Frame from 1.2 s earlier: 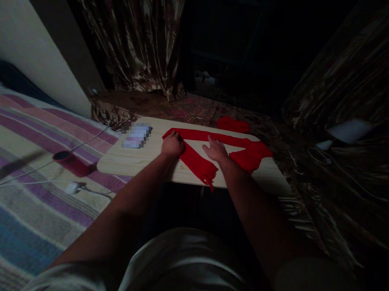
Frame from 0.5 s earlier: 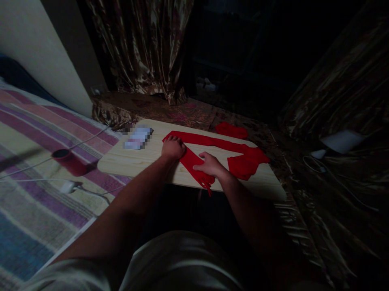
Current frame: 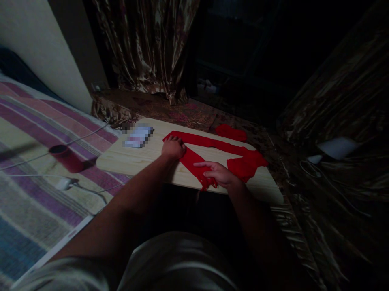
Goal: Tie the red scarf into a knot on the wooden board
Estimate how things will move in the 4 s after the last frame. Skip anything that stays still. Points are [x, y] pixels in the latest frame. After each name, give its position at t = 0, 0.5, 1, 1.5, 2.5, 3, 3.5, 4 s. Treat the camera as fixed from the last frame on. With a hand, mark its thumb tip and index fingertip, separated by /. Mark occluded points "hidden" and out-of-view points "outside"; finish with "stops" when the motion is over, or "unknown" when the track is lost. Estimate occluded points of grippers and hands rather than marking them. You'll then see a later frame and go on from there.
long red fringed scarf: [205, 141] [207, 142] [206, 142] [208, 142] [211, 143] [209, 140] [211, 133] [210, 140]
right hand: [202, 177]/[194, 166] [216, 177]/[216, 177] [213, 163]/[211, 162] [194, 177]/[192, 163] [235, 161]/[230, 155] [240, 153]/[239, 146] [235, 134]/[239, 122] [222, 149]/[222, 146]

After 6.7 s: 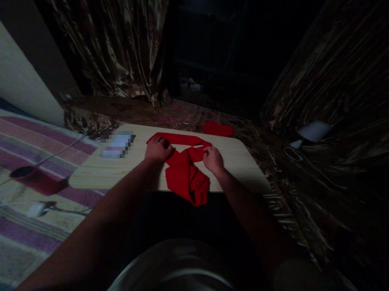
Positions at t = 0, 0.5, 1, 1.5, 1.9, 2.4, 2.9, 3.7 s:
long red fringed scarf: [184, 160] [189, 158] [189, 156] [188, 156] [189, 153] [188, 156] [184, 154] [175, 155]
left hand: [172, 145]/[169, 144] [186, 158]/[187, 155] [184, 157]/[178, 159] [178, 154]/[180, 150] [176, 157]/[184, 153] [179, 159]/[181, 157] [181, 165]/[177, 154] [140, 169]/[147, 167]
right hand: [207, 154]/[202, 151] [205, 154]/[204, 143] [209, 146]/[210, 142] [211, 146]/[210, 143] [179, 168]/[182, 161] [176, 188]/[165, 166] [183, 155]/[187, 140] unknown

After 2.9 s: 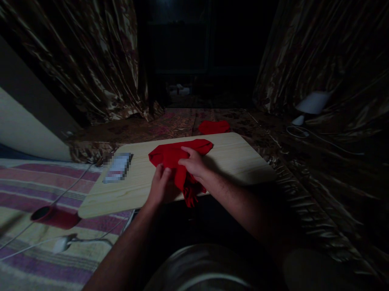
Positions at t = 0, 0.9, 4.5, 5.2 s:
long red fringed scarf: [179, 162] [170, 165] [188, 166] [190, 160]
left hand: [177, 174]/[173, 164] [138, 188]/[145, 184] [175, 156]/[182, 150] [173, 157]/[182, 149]

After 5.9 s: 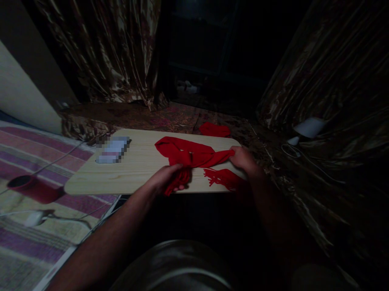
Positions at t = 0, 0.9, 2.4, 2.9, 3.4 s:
long red fringed scarf: [193, 157] [181, 157] [186, 158] [187, 165] [189, 160]
left hand: [182, 164]/[185, 173] [191, 162]/[191, 156] [172, 152]/[162, 137] [183, 160]/[183, 153] [180, 155]/[179, 155]
right hand: [233, 157]/[230, 155] [188, 164]/[177, 160] [185, 137]/[184, 127] [189, 163]/[196, 161] unknown

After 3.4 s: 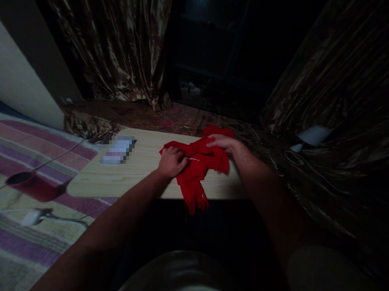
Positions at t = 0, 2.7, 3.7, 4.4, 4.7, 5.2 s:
left hand: [187, 159]/[185, 158] [181, 155]/[178, 146] [169, 152]/[169, 146] [167, 153]/[168, 150] [168, 153]/[170, 150] [175, 154]/[173, 145]

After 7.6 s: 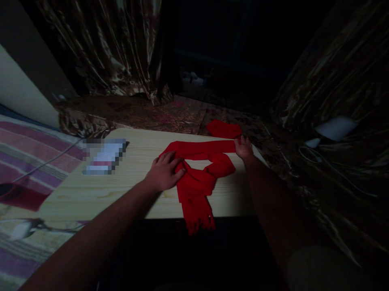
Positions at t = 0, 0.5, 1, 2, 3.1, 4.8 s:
left hand: [183, 170]/[182, 158] [176, 161]/[173, 148] [159, 154]/[153, 147] unknown
right hand: [236, 139]/[241, 137] [231, 160]/[230, 158] [236, 164]/[233, 159] [236, 160]/[233, 154] [246, 155]/[248, 152] [243, 155]/[244, 148]

